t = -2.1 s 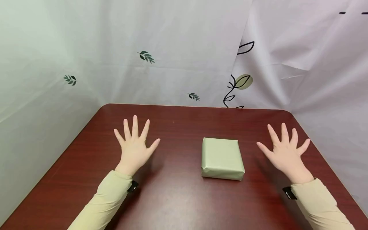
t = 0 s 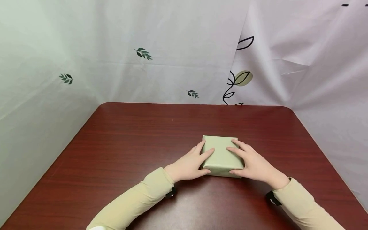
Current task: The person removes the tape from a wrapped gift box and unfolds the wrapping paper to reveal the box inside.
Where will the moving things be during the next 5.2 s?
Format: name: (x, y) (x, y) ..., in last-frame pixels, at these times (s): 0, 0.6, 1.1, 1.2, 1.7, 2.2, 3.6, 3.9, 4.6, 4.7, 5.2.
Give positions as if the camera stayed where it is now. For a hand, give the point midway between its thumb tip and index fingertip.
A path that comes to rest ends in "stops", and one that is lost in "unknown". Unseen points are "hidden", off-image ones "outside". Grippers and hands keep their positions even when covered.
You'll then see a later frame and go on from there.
gift box wrapped in light green paper: (221, 155) (224, 152) (218, 147) (217, 147) (217, 141) (214, 144) stops
left hand: (210, 162) (206, 163) (202, 150) (201, 150) (199, 143) (193, 133) (195, 137) (195, 137) (196, 134) (197, 132) (209, 133)
right hand: (228, 161) (230, 155) (230, 146) (231, 146) (237, 147) (231, 140) (227, 139) (227, 139) (230, 137) stops

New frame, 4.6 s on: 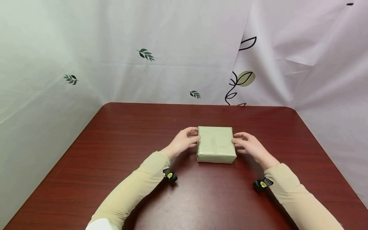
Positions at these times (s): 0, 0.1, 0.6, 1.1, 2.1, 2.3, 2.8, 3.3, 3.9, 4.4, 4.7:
left hand: (198, 134) (199, 133) (211, 133) (222, 146) (221, 148) (221, 148) (221, 148) (223, 149) (233, 150) (235, 150) (236, 150)
right hand: (232, 138) (233, 137) (232, 138) (232, 140) (230, 143) (231, 144) (231, 145) (232, 143) (238, 146) (244, 148) (246, 149)

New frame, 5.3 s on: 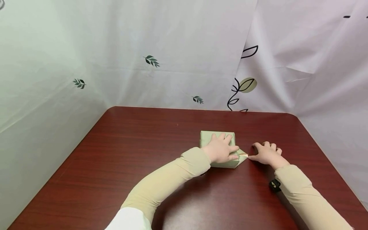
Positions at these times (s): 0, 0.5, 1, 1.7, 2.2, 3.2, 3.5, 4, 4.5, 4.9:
left hand: (238, 154) (239, 154) (239, 154) (217, 143) (206, 148) (216, 160) (222, 161) (220, 143) stops
right hand: (250, 153) (252, 151) (240, 151) (238, 148) (235, 147) (225, 138) (222, 138) (221, 138) (221, 138) (225, 132)

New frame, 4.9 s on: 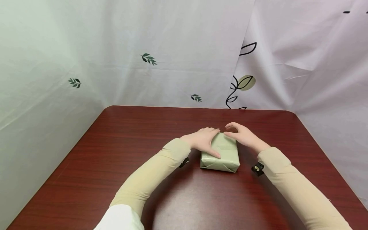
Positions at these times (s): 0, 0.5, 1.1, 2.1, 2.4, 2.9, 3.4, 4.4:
right hand: (223, 131) (226, 137) (221, 147) (221, 148) (220, 149) (222, 150) (223, 148) (236, 144)

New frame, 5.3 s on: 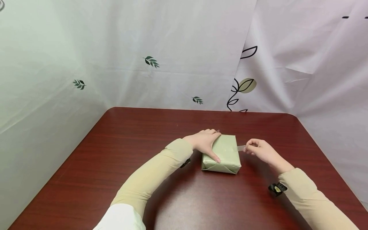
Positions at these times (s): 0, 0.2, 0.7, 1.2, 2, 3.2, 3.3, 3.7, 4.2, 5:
right hand: (245, 150) (244, 151) (243, 147) (236, 151) (235, 151) (236, 153) (235, 151) (235, 141) (231, 142) (232, 147)

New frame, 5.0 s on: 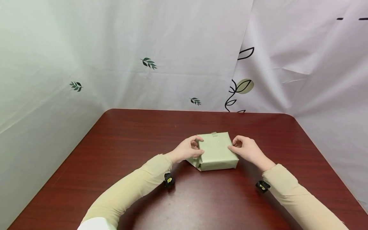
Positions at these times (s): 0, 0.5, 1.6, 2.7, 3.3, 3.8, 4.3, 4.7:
left hand: (202, 148) (202, 148) (202, 148) (202, 148) (202, 148) (202, 148) (201, 147) (200, 139)
right hand: (230, 148) (231, 148) (237, 146) (249, 152) (255, 146) (231, 142) (226, 143) (226, 143)

